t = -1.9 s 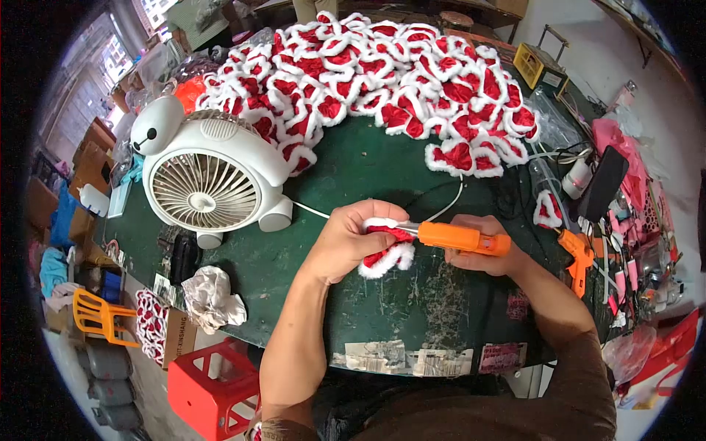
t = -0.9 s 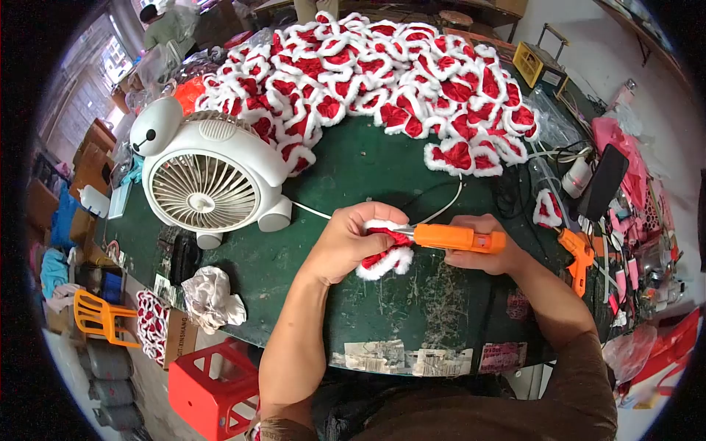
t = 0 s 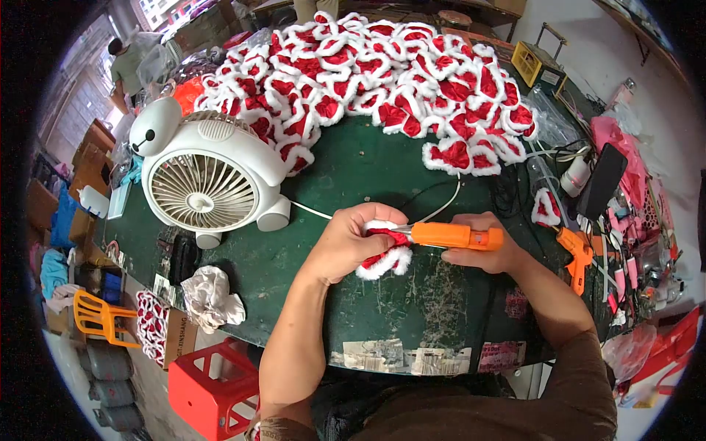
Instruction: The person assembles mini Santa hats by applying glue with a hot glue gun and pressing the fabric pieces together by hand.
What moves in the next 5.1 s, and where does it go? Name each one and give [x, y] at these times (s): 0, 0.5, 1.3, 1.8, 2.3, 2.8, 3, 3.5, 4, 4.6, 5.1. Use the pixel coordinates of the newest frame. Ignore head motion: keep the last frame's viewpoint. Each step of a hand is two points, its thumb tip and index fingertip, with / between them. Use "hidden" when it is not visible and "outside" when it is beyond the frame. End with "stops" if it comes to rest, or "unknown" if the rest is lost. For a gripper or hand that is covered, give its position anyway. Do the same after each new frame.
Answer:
orange hot glue gun: [455, 236] [455, 236] [461, 236] [465, 231] [466, 236] [461, 236] [463, 236] [457, 233] [457, 234] [472, 231] [456, 236]
red fabric piece with white fur trim: [385, 250] [382, 249] [386, 249] [388, 245] [387, 250] [389, 249] [389, 249] [386, 248] [388, 249] [401, 245] [388, 251]
right hand: [445, 261]/[449, 247] [444, 260]/[451, 248] [452, 260]/[459, 247] [456, 255]/[461, 243] [454, 261]/[458, 248] [452, 262]/[453, 246] [453, 259]/[464, 249] [449, 255]/[458, 245] [451, 257]/[462, 245] [464, 256]/[463, 240] [450, 261]/[450, 245]

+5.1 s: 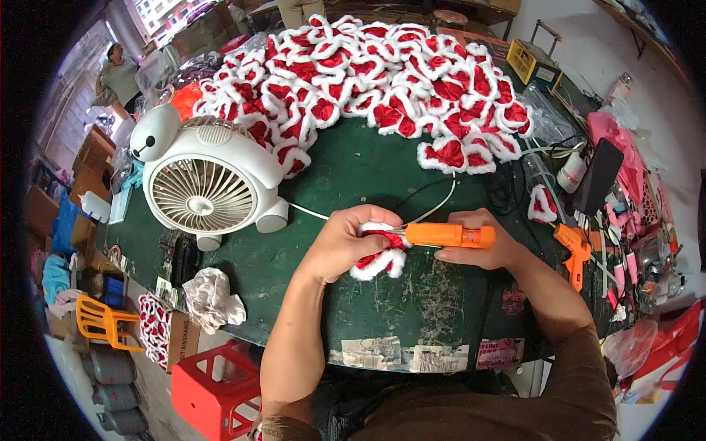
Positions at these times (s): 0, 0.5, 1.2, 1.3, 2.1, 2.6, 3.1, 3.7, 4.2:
orange hot glue gun: [447, 235] [454, 234] [444, 239] [442, 240] [449, 244] [456, 210] [459, 208] stops
red fabric piece with white fur trim: [379, 250] [378, 249] [378, 252] [375, 252] [367, 234] [410, 247] [411, 247] [414, 251] [415, 259]
left hand: [385, 246]/[396, 225] [384, 246]/[394, 224] [384, 249]/[394, 223] [383, 247]/[393, 222] [367, 211]/[372, 191] [411, 222]/[406, 190] [412, 249]/[410, 194] [422, 234]/[406, 188] [417, 237]/[406, 202]
right hand: [442, 260]/[442, 243] [445, 260]/[448, 246] [439, 264]/[446, 249] [438, 264]/[447, 250] [444, 268]/[461, 252] [421, 246]/[433, 216] [431, 244]/[442, 227] [432, 244]/[444, 229] [431, 250]/[443, 235]

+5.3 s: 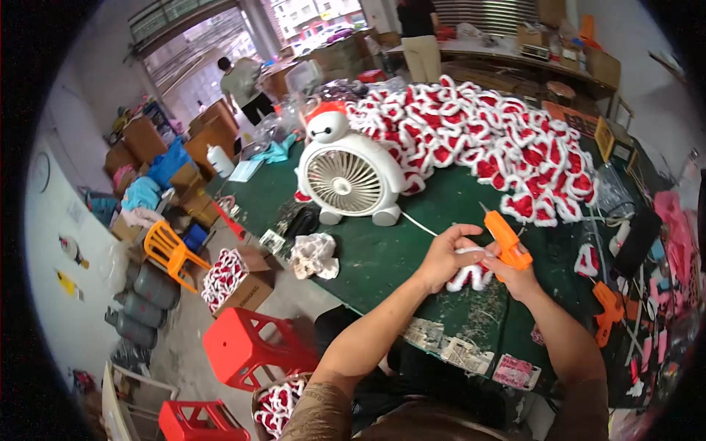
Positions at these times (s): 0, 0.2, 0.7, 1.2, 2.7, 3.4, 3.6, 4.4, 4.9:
orange hot glue gun: [506, 239] [506, 243] [511, 248] [520, 248] [545, 238] [543, 237] stops
red fabric piece with white fur trim: [472, 271] [470, 274] [474, 278] [473, 278] [268, 432] hidden hidden hidden hidden
left hand: [480, 254]/[479, 233] [477, 257]/[478, 236] [482, 263]/[467, 254] [475, 260]/[461, 252] [266, 431]/[254, 436] outside unknown
right hand: [486, 262]/[496, 253] [485, 265]/[493, 257] [490, 270]/[499, 259] [501, 263]/[507, 256] [534, 246]/[527, 250] [531, 248]/[526, 244] unknown

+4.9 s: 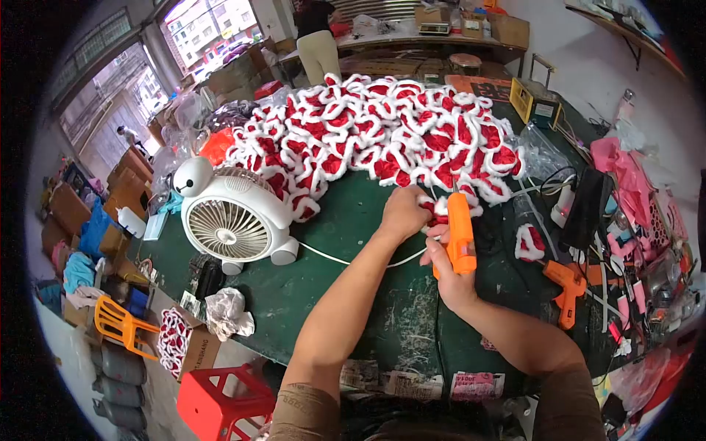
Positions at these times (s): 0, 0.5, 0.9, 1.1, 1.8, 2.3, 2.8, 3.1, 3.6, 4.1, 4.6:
orange hot glue gun: [460, 233] [439, 237] [459, 222] [447, 230] [442, 234] [441, 238] [441, 239] [458, 231] [441, 235] [452, 232] [439, 236]
red fabric piece with white fur trim: [435, 212] [395, 255] [386, 253] [395, 258] [390, 246] [393, 271] [393, 263] [401, 262] [381, 262] [389, 262] [387, 267]
left hand: [428, 214]/[422, 201] [396, 262]/[386, 246] [368, 271]/[365, 233] [393, 277]/[393, 243] [390, 243]/[382, 238] [394, 265]/[388, 238] [398, 268]/[386, 226] [393, 276]/[391, 228] [376, 249]/[372, 220] [375, 245]/[372, 221] [391, 267]/[386, 228]
right hand: [434, 242]/[441, 236] [407, 258]/[423, 248] [432, 236]/[446, 230] [419, 247]/[432, 243] [406, 261]/[425, 248] [412, 266]/[425, 252] [412, 262]/[423, 250] [424, 251]/[440, 241] [413, 265]/[426, 247] [419, 258]/[435, 246] [413, 264]/[424, 251]

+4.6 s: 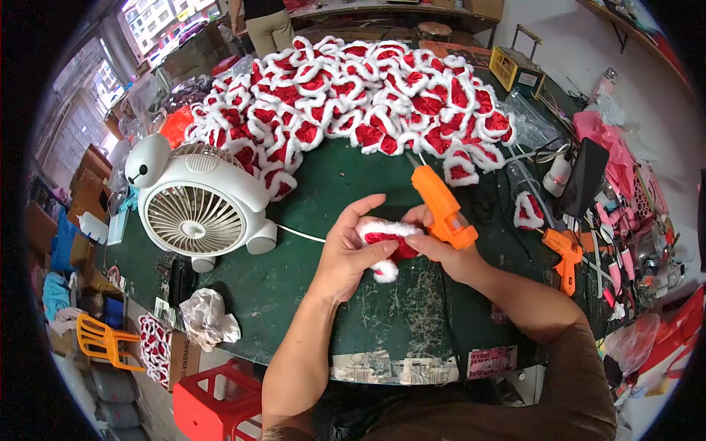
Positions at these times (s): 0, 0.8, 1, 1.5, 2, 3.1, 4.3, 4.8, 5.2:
orange hot glue gun: [443, 206] [439, 206] [449, 204] [448, 205] [457, 204] [449, 208] [464, 196] [439, 214] [458, 201]
red fabric piece with white fur trim: [388, 246] [401, 253] [406, 250] [395, 252] [401, 243] [392, 254] [404, 238] [399, 253] [397, 243]
left hand: [394, 245]/[382, 200] [406, 260]/[394, 204] [408, 266]/[396, 206] [379, 236]/[375, 198] [394, 238]/[383, 201] [383, 244]/[380, 198] [394, 251]/[383, 204] [401, 252]/[386, 202] [392, 242]/[378, 196]
right hand: [416, 240]/[428, 224] [412, 238]/[424, 226] [419, 231]/[433, 220] [422, 228]/[430, 221] [425, 229]/[437, 218] [419, 233]/[433, 223] [433, 216]/[446, 208] [412, 243]/[425, 231] [426, 223]/[440, 213]

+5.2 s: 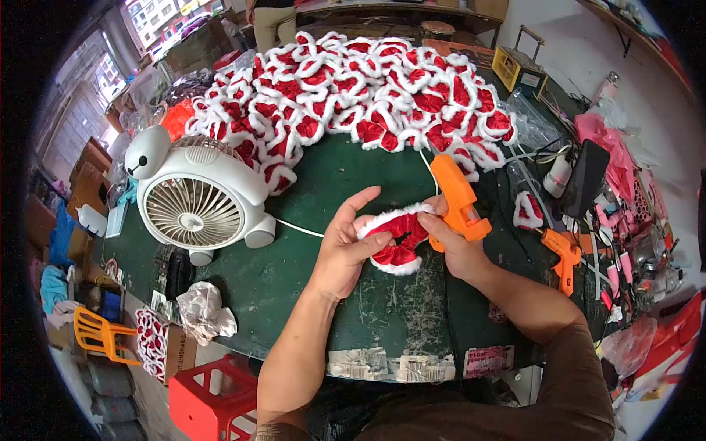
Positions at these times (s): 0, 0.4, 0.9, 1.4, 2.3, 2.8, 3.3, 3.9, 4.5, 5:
orange hot glue gun: [458, 198] [453, 202] [446, 202] [437, 208] [449, 197] [449, 199] [450, 201] [438, 206] stops
red fabric piece with white fur trim: [396, 239] [391, 246] [390, 248] [393, 258] [394, 253] [406, 235] [395, 245] [401, 259] [401, 262] [395, 252]
left hand: [391, 238]/[377, 192] [366, 239]/[370, 193] [395, 242]/[383, 200] [407, 256]/[393, 202] [408, 256]/[379, 190] [392, 232]/[369, 189] [376, 224]/[375, 190] [414, 258]/[398, 200] [410, 255]/[411, 225] [396, 244]/[397, 227]
right hand: [426, 220]/[439, 210] [421, 230]/[433, 215] [420, 234]/[431, 219] [408, 240]/[419, 224] [417, 217]/[435, 210] [419, 228]/[430, 212] [419, 232]/[429, 217] [409, 238]/[417, 224] stops

